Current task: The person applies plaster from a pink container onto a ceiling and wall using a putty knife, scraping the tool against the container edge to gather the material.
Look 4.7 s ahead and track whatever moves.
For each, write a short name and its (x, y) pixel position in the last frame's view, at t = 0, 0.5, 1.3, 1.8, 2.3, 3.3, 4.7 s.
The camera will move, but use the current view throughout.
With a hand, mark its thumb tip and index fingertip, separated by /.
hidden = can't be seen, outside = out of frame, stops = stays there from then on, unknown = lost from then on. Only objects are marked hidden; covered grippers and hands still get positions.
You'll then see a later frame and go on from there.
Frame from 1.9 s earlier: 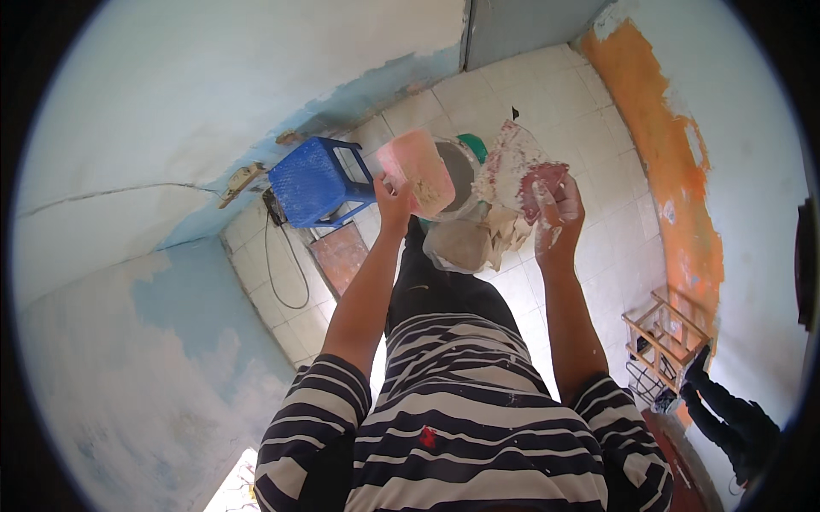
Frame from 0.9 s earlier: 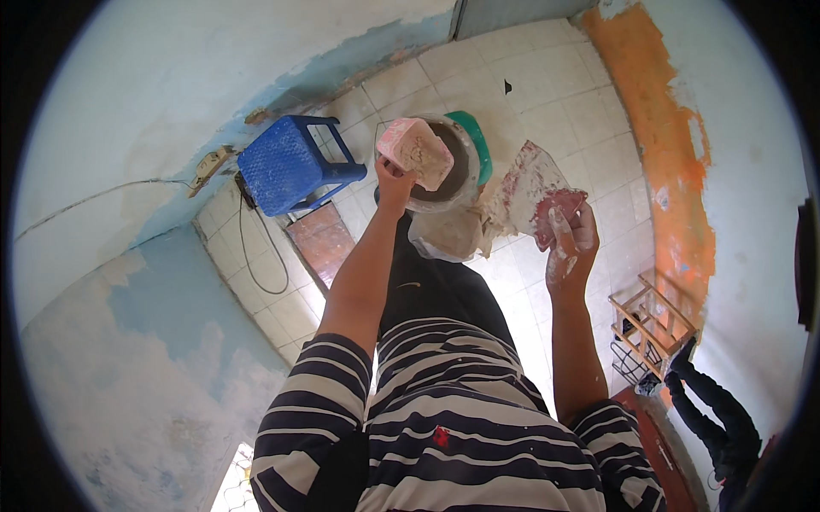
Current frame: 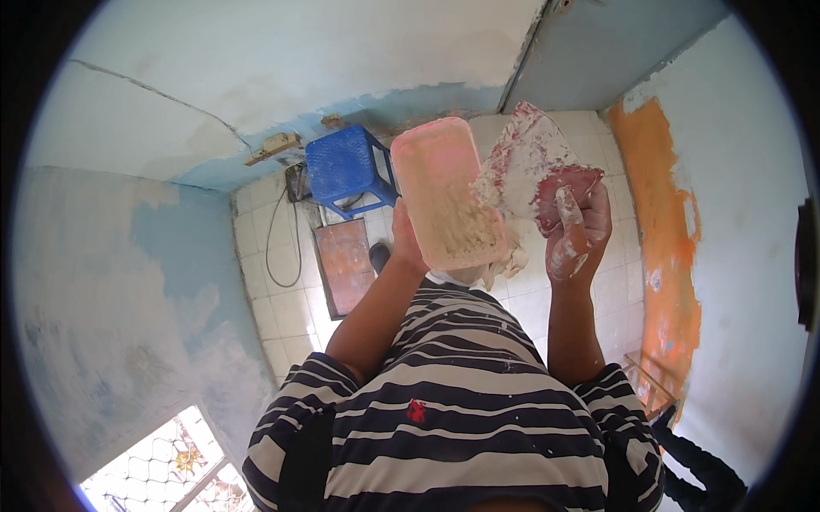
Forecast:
pink plastic container: (447, 193) (365, 170) (244, 170) (203, 172) (204, 165) (197, 179) (194, 198)
red plaster-covered putty knife: (534, 168) (377, 150) (225, 156) (210, 152) (204, 148) (176, 182) (169, 204)
left hand: (405, 196)/(443, 176) (333, 196)/(371, 157) (223, 196)/(251, 156) (202, 201)/(208, 167) (206, 195)/(206, 161) (185, 215)/(204, 171) (178, 231)/(205, 184)
right hand: (563, 194)/(567, 173) (405, 169)/(401, 143) (240, 171)/(228, 151) (231, 170)/(215, 137) (218, 154)/(210, 133) (193, 182)/(182, 162) (189, 212)/(168, 191)

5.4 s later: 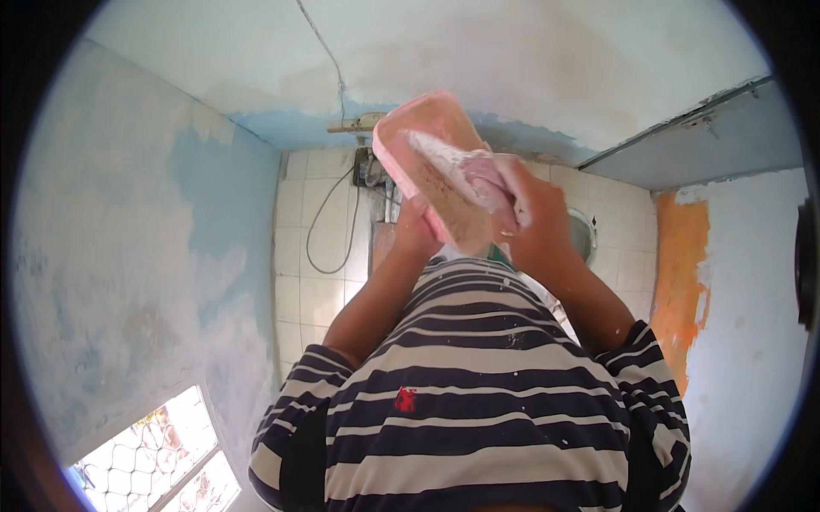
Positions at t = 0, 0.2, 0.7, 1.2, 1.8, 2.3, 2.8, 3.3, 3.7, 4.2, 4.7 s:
pink plastic container: (438, 172) (442, 170) (425, 146) (425, 139) (415, 137) (417, 137) (424, 141) (417, 142) (419, 145) (436, 158) (448, 165)
red plaster-covered putty knife: (464, 169) (465, 166) (477, 182) (487, 226) (513, 139) (516, 157) (534, 174) (540, 183) (541, 173) (491, 202) (521, 179)
left hand: (418, 198)/(437, 158) (423, 196)/(439, 159) (390, 152)/(423, 131) (390, 138)/(427, 121) (382, 141)/(417, 112) (384, 144)/(419, 113) (391, 153)/(421, 121) (377, 157)/(407, 122) (391, 163)/(412, 130) (399, 173)/(426, 140) (397, 169)/(434, 137)
right hand: (492, 185)/(486, 164) (492, 181)/(489, 167) (517, 209)/(512, 200) (513, 256)/(527, 240) (543, 156)/(539, 148) (554, 165)/(546, 168) (569, 191)/(563, 175) (576, 200)/(571, 182) (581, 200)/(585, 181) (541, 211)/(533, 190) (569, 191)/(564, 165)

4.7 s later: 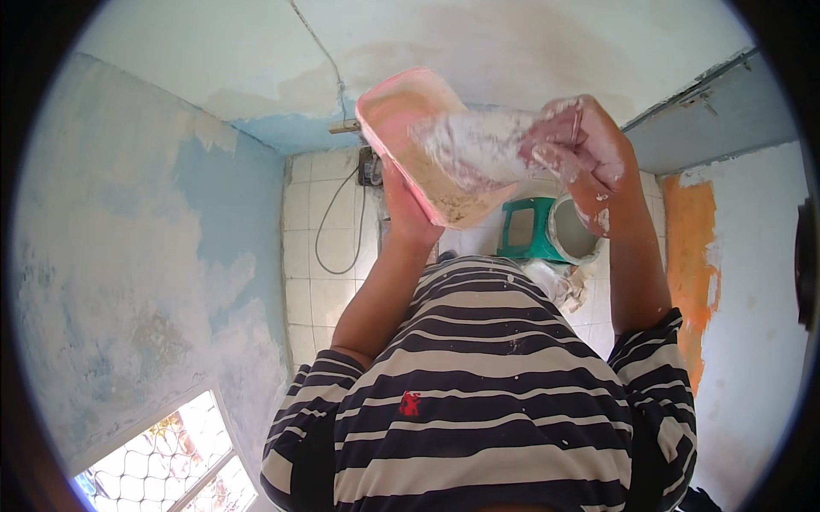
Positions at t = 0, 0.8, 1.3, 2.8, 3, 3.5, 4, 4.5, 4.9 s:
pink plastic container: (430, 148) (427, 160) (443, 165) (512, 139) (503, 120) (508, 119) hidden hidden hidden
red plaster-covered putty knife: (487, 146) (459, 157) (467, 98) (575, 72) (565, 73) (564, 105) (597, 94) (599, 97) (578, 98)
left hand: (381, 155)/(417, 124) (363, 179)/(424, 123) (387, 172)/(434, 130) (455, 125)/(485, 101) (454, 117)/(487, 89) (461, 118)/(491, 91) unknown
right hand: (536, 153)/(528, 128) (486, 168)/(482, 113) (485, 114)/(506, 99) (587, 87)/(595, 73) (577, 87)/(584, 76) (585, 116)/(575, 103) (609, 107)/(607, 85) (604, 113)/(604, 90) (592, 113)/(590, 96)

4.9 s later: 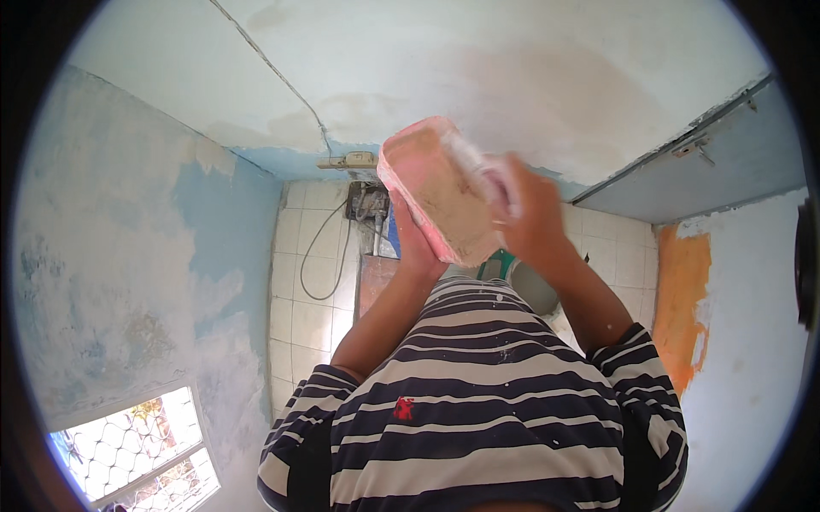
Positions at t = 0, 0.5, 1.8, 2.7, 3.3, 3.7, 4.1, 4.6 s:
pink plastic container: hidden (437, 200) (431, 206) (429, 210) (434, 209) (438, 208) (436, 212) (415, 188)
red plaster-covered putty knife: (478, 172) (490, 162) (465, 208) (463, 211) (475, 201) (478, 181) (444, 220) (425, 173)
right hand: (494, 186)/(493, 167) (500, 188)/(500, 168) (486, 212)/(484, 194) (477, 223)/(470, 203) (484, 213)/(477, 193) (488, 197)/(490, 171) (459, 224)/(457, 205) (437, 184)/(437, 164)

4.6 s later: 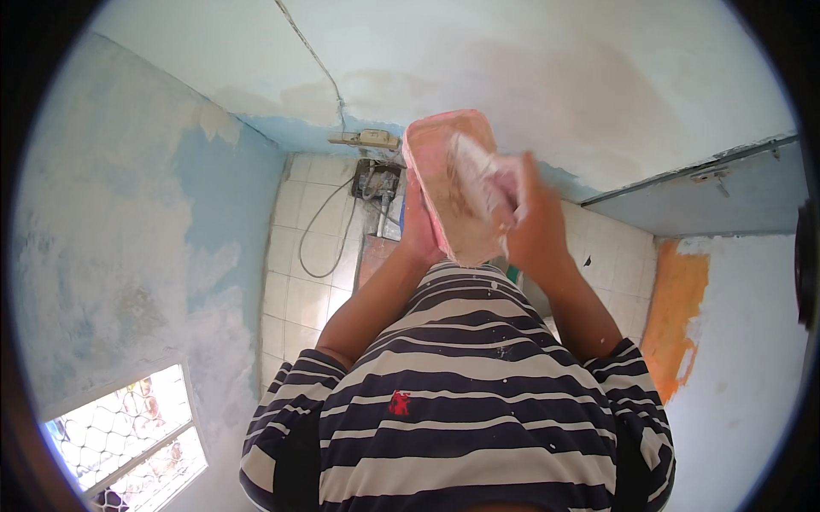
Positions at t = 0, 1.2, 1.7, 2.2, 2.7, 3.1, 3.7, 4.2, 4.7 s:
pink plastic container: (457, 187) (367, 126) (357, 123) (342, 132) (326, 141) (317, 141) (340, 142) stops
red plaster-covered putty knife: (480, 178) (364, 127) (355, 99) (349, 97) (333, 143) (307, 121) (323, 116) (334, 111) (327, 143)
left hand: (410, 166)/(462, 155) (324, 111)/(372, 96) (308, 112)/(359, 88) (288, 125)/(336, 95) (287, 137)/(322, 111) (270, 142)/(313, 109) (292, 137)/(336, 112) (290, 132)/(340, 102) (293, 138)/(334, 112)
right hand: (491, 191)/(495, 171) (375, 130)/(378, 110) (366, 115)/(365, 89) (362, 114)/(358, 87) (350, 152)/(341, 119) (317, 133)/(323, 89) (336, 135)/(323, 93) (353, 135)/(338, 83) (348, 150)/(328, 107)

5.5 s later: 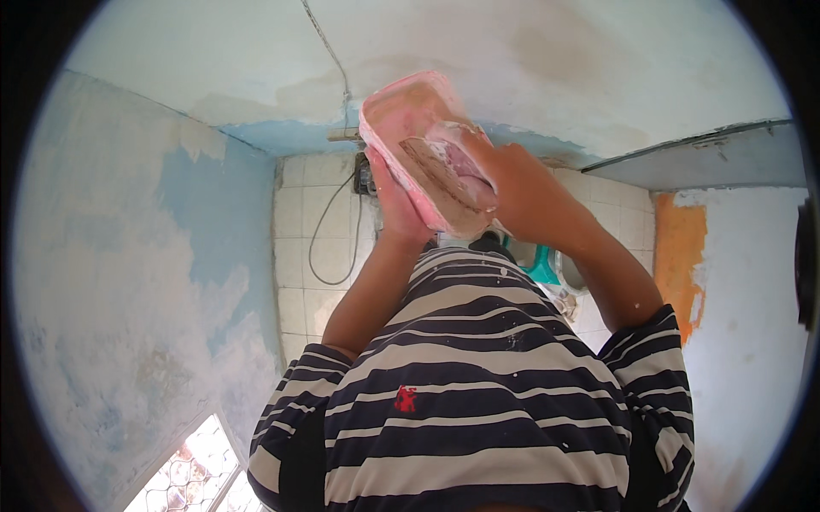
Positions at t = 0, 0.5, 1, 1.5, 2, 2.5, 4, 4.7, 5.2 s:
pink plastic container: (428, 154) (430, 155) (431, 157) (420, 155) (409, 153) hidden (429, 160) (435, 158) hidden
red plaster-covered putty knife: (448, 169) (464, 155) (455, 133) (443, 132) (470, 138) (455, 169) (466, 147) (466, 143) (459, 159)
right hand: (472, 178)/(446, 129) (486, 171)/(454, 121) (484, 169)/(453, 116) (473, 157)/(434, 105) (492, 140)/(466, 89) (470, 170)/(439, 129) (475, 157)/(447, 109) (479, 174)/(458, 103) (473, 183)/(447, 125)

